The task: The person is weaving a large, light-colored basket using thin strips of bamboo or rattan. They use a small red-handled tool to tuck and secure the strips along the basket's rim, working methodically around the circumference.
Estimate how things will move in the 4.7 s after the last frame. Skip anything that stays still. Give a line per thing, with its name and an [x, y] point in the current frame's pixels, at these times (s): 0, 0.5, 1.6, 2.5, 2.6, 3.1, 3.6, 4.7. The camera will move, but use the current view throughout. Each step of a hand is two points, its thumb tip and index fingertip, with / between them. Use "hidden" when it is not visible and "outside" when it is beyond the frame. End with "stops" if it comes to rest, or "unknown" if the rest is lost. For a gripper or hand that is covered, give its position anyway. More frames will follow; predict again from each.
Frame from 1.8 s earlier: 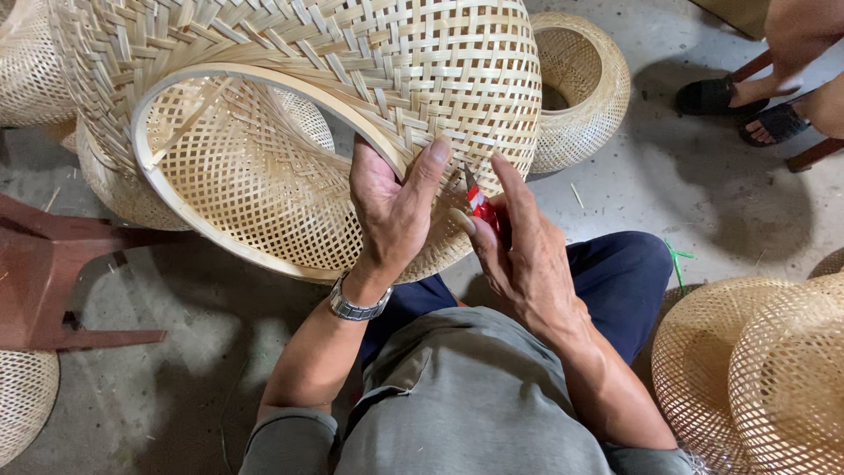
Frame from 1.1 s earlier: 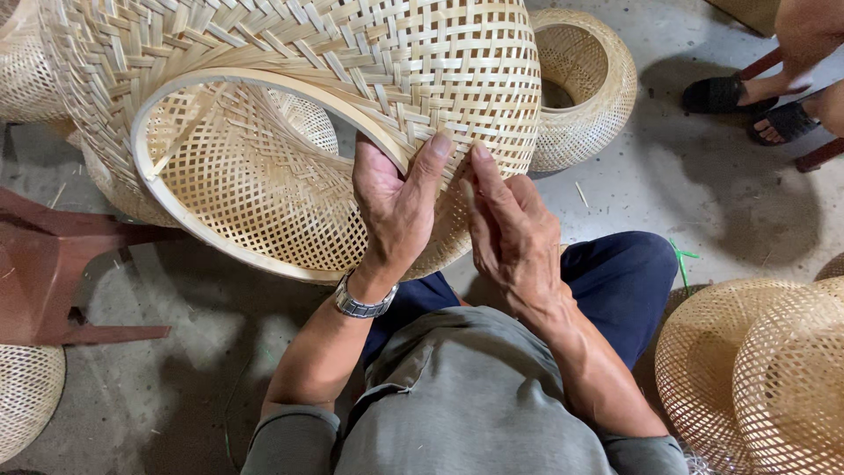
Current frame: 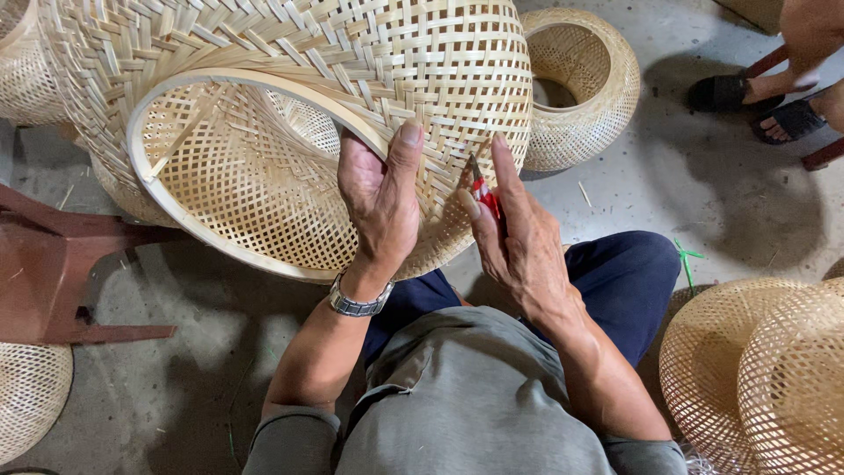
large woven bamboo basket: [293, 119] [291, 123] [288, 125] [287, 126] [289, 124] [310, 128] [315, 132] [302, 135]
left hand: [407, 134]/[396, 107] [417, 138]/[409, 119] [420, 137]/[408, 117] [411, 147]/[397, 123] [405, 135]/[403, 147] [398, 123]/[384, 91] [441, 150]/[409, 112] [435, 156]/[406, 119]
right hand: [470, 204]/[506, 135] [480, 186]/[491, 142] [475, 206]/[503, 136] [467, 207]/[462, 160] [453, 221]/[451, 173] [529, 195]/[560, 151] [489, 226]/[498, 187] [487, 221]/[501, 190]

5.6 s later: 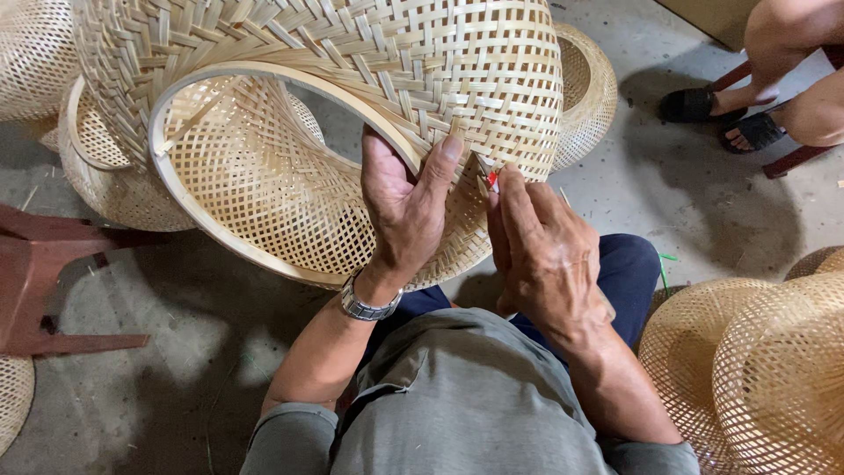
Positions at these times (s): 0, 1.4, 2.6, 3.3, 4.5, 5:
large woven bamboo basket: [322, 121] [322, 122] [330, 125] [330, 124] [338, 125] [337, 127]
red-handled weaving tool: [493, 182] [495, 183] [500, 184] [528, 221] [530, 235] [522, 225]
left hand: [452, 146]/[420, 113] [454, 148]/[428, 121] [457, 153]/[439, 130] [461, 161]/[436, 138] [466, 188]/[428, 133] [469, 195]/[426, 141]
right hand: [492, 205]/[505, 166] [492, 209]/[505, 173] [497, 207]/[509, 185] [490, 232]/[517, 184] [487, 221]/[489, 176] [489, 239]/[487, 180]

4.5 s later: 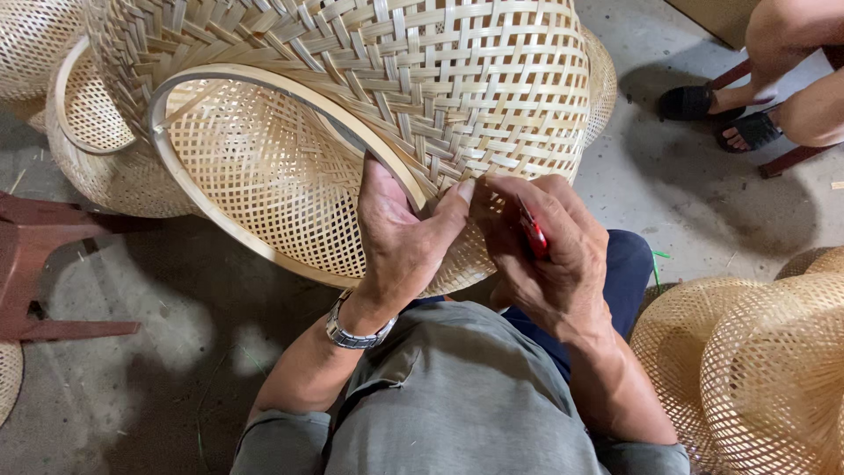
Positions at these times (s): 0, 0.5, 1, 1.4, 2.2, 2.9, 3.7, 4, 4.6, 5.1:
large woven bamboo basket: [340, 121] [339, 123] [342, 125] [340, 120] [351, 110] [332, 110] [328, 109] [324, 112] [322, 112] [313, 112]
red-handled weaving tool: [534, 236] [526, 226] [548, 228] [560, 224] [554, 196] [504, 198] [501, 193] [505, 202] [501, 191] [496, 188]
left hand: [470, 188]/[432, 131] [472, 194]/[429, 139] [461, 190]/[426, 132] [462, 159]/[433, 128] [455, 92]/[438, 51] [468, 145]/[434, 100] [468, 143]/[431, 98] [467, 151]/[423, 99] [471, 151]/[429, 102] [465, 149]/[428, 109]
right hand: [490, 222]/[495, 176] [492, 239]/[492, 180] [508, 223]/[511, 177] [513, 201]/[531, 173] [522, 180]/[541, 147] [503, 220]/[514, 185] [497, 213]/[512, 181] [502, 216]/[509, 194] [500, 211]/[512, 182] [492, 206]/[506, 179]

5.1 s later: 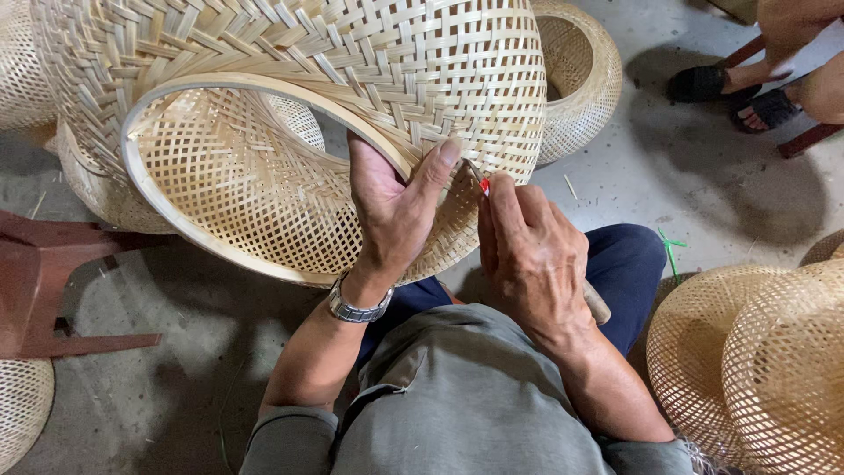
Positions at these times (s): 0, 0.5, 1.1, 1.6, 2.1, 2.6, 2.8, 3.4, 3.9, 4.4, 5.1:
large woven bamboo basket: [295, 121] [296, 121] [303, 125] [312, 125] [312, 125] [310, 127] [309, 128] [308, 126] [312, 127] [298, 132] [305, 128]
red-handled weaving tool: [485, 187] [489, 195] [494, 205] [497, 208] [516, 228] [509, 230] [511, 219] [508, 221] [522, 212] [482, 225] [500, 210]
left hand: [450, 150]/[411, 111] [446, 149]/[411, 116] [448, 172]/[403, 115] [445, 181]/[388, 110] [446, 184]/[394, 119] [449, 181]/[397, 124] [443, 186]/[387, 113] [444, 179]/[391, 116] [419, 167]/[401, 141] [430, 168]/[402, 128] [435, 167]/[412, 139]
right hand: [483, 205]/[494, 178] [484, 213]/[495, 190] [487, 216]/[488, 200] [490, 220]/[492, 201] [484, 233]/[496, 195] [470, 232]/[468, 183] [470, 227]/[466, 191] [475, 225]/[470, 182] [519, 228]/[524, 160] [468, 240]/[506, 147] [487, 218]/[492, 164]

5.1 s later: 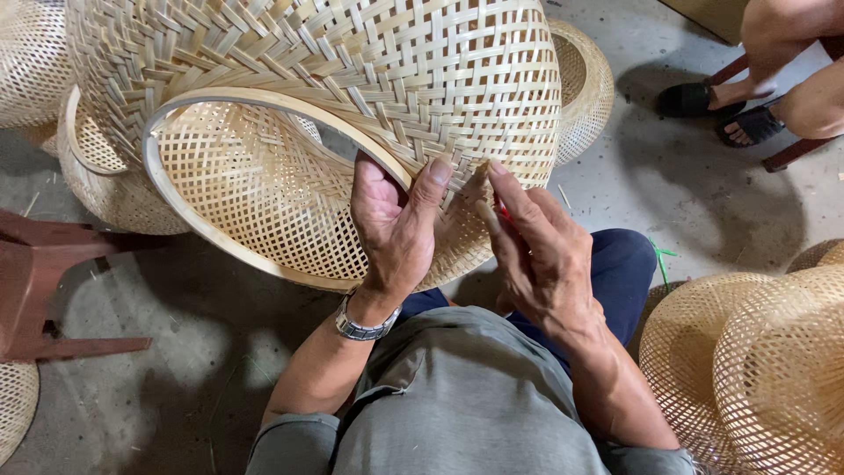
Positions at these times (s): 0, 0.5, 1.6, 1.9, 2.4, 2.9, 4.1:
large woven bamboo basket: [316, 129] [312, 127] [340, 118] [338, 115] [356, 131] [350, 129] [340, 130]
red-handled weaving tool: [502, 211] [522, 209] [569, 196] [535, 254] [556, 212] [542, 219] [501, 224]
left hand: [441, 168]/[419, 142] [421, 158]/[396, 123] [435, 50]/[424, 19] [439, 57]/[425, 27] [452, 106]/[431, 67] [471, 144]/[440, 91] [459, 166]/[436, 123]
right hand: [489, 219]/[496, 166] [502, 217]/[529, 150] [537, 173]/[562, 136] [541, 213]/[519, 215] [550, 216]/[546, 183] [543, 230]/[544, 185] [500, 238]/[504, 230]

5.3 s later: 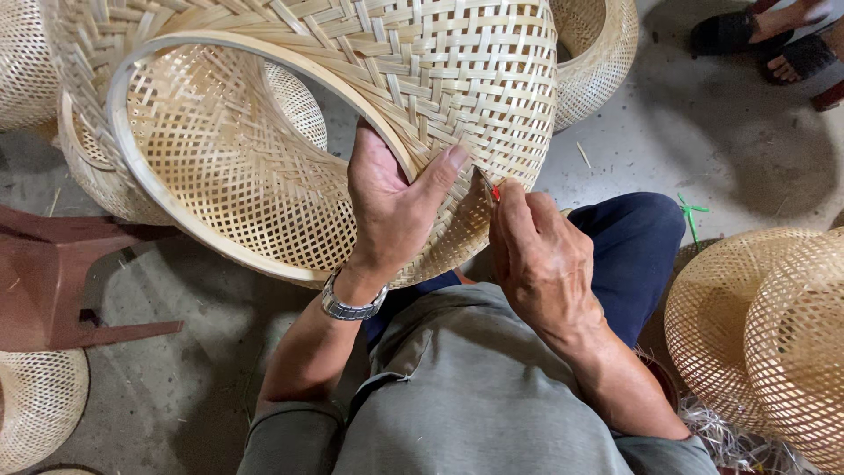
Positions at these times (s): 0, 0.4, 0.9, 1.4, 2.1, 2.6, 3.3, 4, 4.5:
large woven bamboo basket: [303, 116] [299, 118] [300, 117] [297, 123] [293, 125] [292, 124] stops
left hand: [459, 152]/[423, 100] [455, 151]/[420, 103] [450, 150]/[421, 103] [455, 152]/[421, 107] [453, 156]/[423, 112] [451, 157]/[419, 110] [458, 154]/[417, 108] [439, 149]/[413, 122] [442, 150]/[413, 117]
right hand: [496, 220]/[507, 181] [493, 220]/[504, 186] [492, 221]/[502, 187] [495, 215]/[503, 186] [493, 215]/[503, 192] [501, 226]/[505, 185] [499, 209]/[501, 185] [486, 206]/[494, 181] [493, 205]/[498, 182]

